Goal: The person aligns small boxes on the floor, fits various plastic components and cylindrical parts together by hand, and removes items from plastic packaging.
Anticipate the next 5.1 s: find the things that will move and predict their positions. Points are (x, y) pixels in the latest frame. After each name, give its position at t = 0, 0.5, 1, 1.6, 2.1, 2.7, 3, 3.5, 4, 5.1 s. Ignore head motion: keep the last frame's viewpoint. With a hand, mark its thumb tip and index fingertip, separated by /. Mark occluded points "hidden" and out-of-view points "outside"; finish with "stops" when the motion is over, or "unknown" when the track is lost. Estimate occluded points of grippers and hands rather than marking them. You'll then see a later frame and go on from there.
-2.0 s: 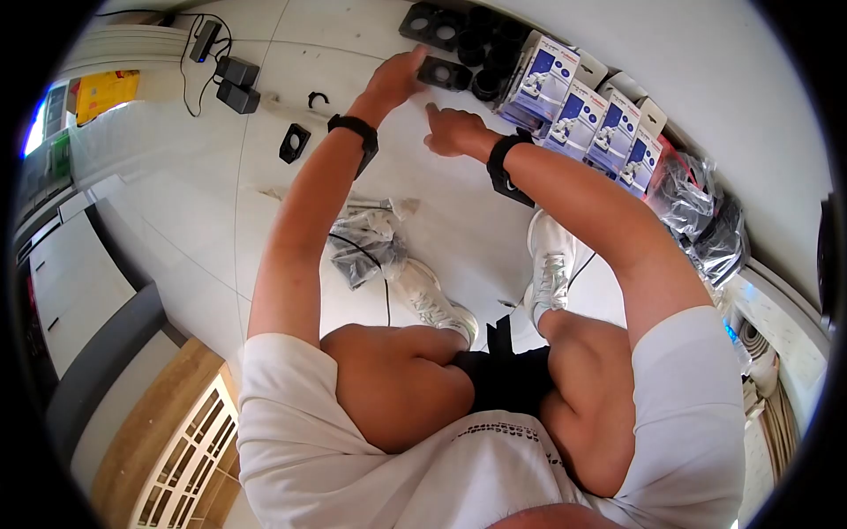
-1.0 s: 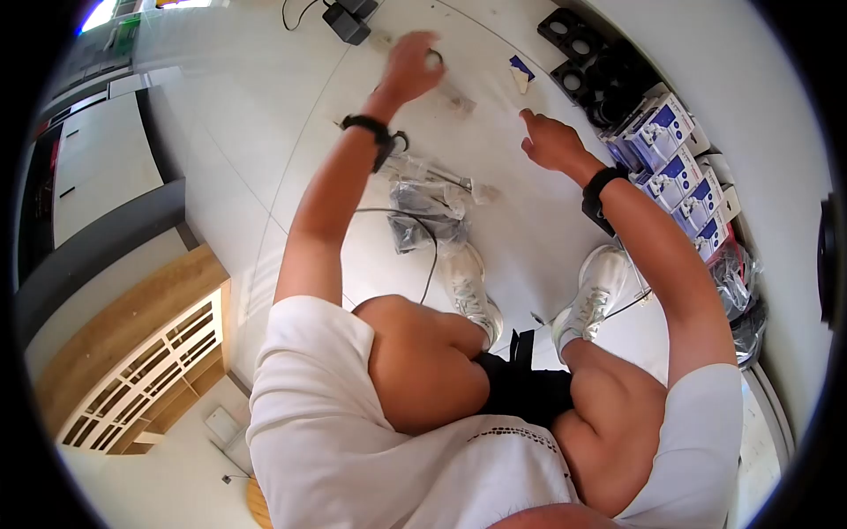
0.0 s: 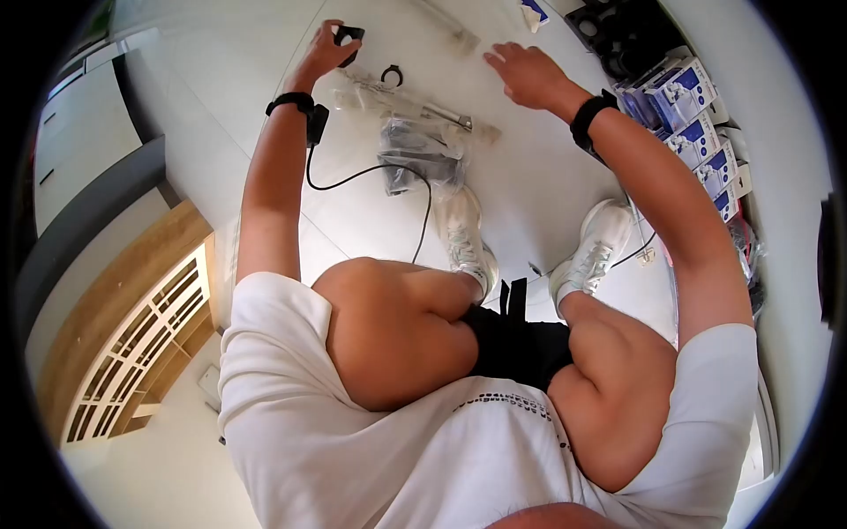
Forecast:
black plastic plate with round hole: (348, 44) (424, 63) (474, 50) (525, 45) (550, 31) outside outside outside stops
metal rods in clear plastic sleeves: (417, 106) (419, 99) (447, 83) (455, 85) (455, 85) (455, 85) (455, 85) (455, 85) (455, 85) (440, 95)
left hand: (360, 41)/(338, 20) (435, 70)/(436, 38) (485, 46)/(478, 39) (498, 46)/(499, 25) (533, 45)/(531, 35) outside outside outside outside outside
right hand: (516, 82)/(490, 58) (499, 145)/(489, 143) (487, 98)/(494, 73) (535, 58)/(516, 49) (588, 49)/(581, 10) (575, 123)/(562, 80) (579, 118)/(565, 80) (567, 92)/(570, 48) (560, 82)/(566, 52) (524, 119)/(514, 116)

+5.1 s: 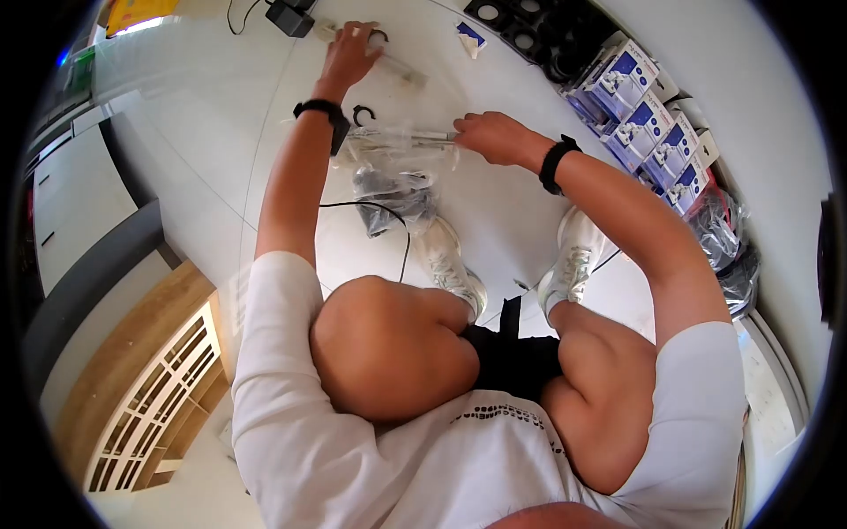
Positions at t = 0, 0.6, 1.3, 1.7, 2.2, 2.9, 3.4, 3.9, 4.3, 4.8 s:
black C-shaped ring clip: (379, 37) (372, 36) (454, 74) (484, 55) hidden hidden hidden hidden hidden hidden
black C-shaped ring clip: (363, 115) (366, 124) outside (470, 6) hidden hidden hidden hidden hidden hidden
metal rods in clear plastic sleeves: (397, 138) (414, 142) (414, 142) (414, 142) (414, 142) (414, 142) (391, 152) (410, 147) (437, 145) (469, 151)
left hand: (377, 45)/(377, 26) (366, 119)/(364, 110) outside (476, 5)/(462, 8) (462, 8)/(466, 11) (384, 89)/(375, 66) (402, 221)/(399, 185) (391, 162)/(390, 129) (413, 145)/(421, 128) (431, 153)/(447, 136)
right hand: (479, 144)/(469, 144) (408, 63)/(379, 36) (469, 74)/(469, 57) (498, 55)/(500, 47) (490, 12)/(494, 13) (449, 167)/(436, 130) (455, 160)/(446, 139) (461, 149)/(458, 145) (485, 167)/(483, 152) (532, 202)/(536, 156)

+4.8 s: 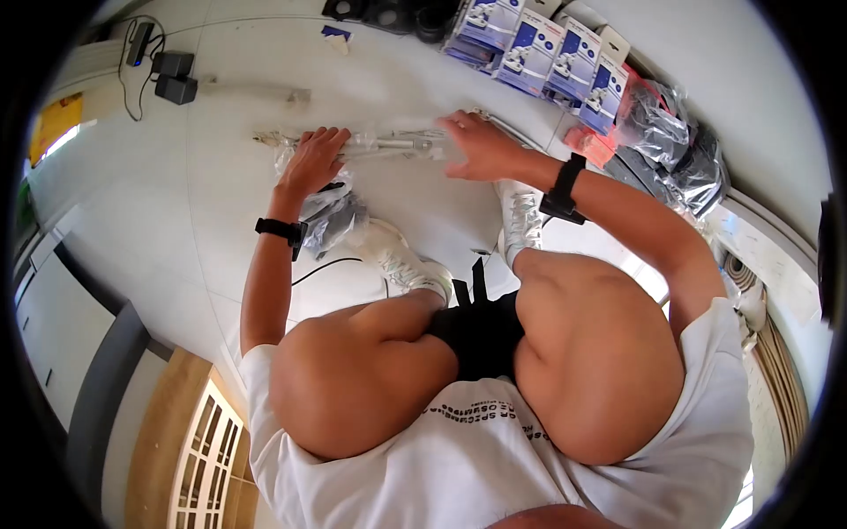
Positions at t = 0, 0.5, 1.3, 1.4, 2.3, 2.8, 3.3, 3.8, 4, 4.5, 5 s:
metal rods in clear plastic sleeves: (371, 143) (410, 91) (438, 73) (437, 72) (410, 55) (433, 64) (420, 63) stops
clear plastic bag of dark gray parts: (331, 218) (331, 218) (331, 218) (331, 218) (331, 218) (325, 211) (321, 172) (378, 133) (379, 136) (380, 138) (390, 129)
left hand: (338, 159)/(346, 137) (379, 102)/(395, 83) (422, 81)/(433, 49) (417, 81)/(427, 46) (374, 83)/(373, 73) (325, 257)/(308, 196) (322, 203)/(286, 169) (372, 163)/(348, 123) (353, 150)/(343, 138) (336, 142)/(318, 137) (370, 143)/(357, 131)
right hand: (450, 167)/(437, 121) (472, 125)/(470, 104) (552, 171)/(545, 152) (554, 165)/(548, 149) (479, 102)/(448, 74) (458, 108)/(442, 76) (421, 164)/(401, 142) (397, 142)/(400, 113) (408, 153)/(410, 119) (389, 149)/(403, 103) (383, 161)/(398, 120)

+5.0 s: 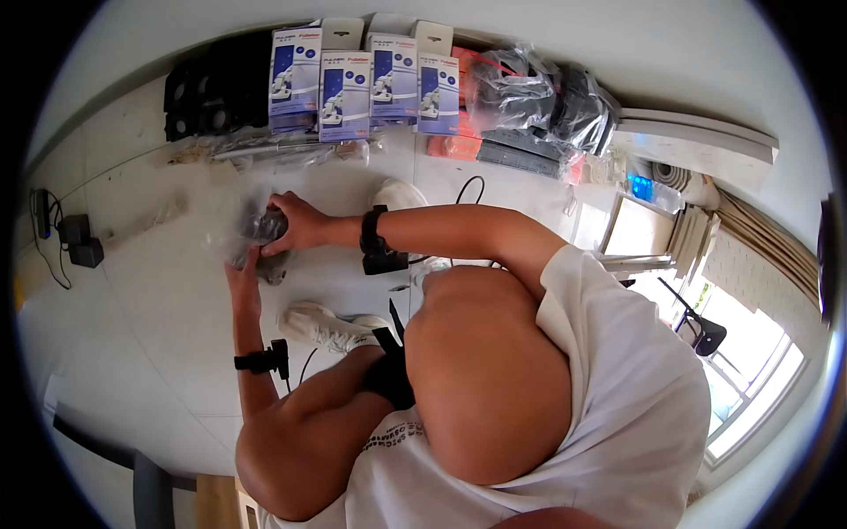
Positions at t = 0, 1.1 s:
clear plastic bag of dark gray parts: (258, 229) (389, 107)
left hand: (252, 244)/(240, 234) (413, 154)/(394, 101)
right hand: (267, 258)/(266, 211) (415, 111)/(441, 50)

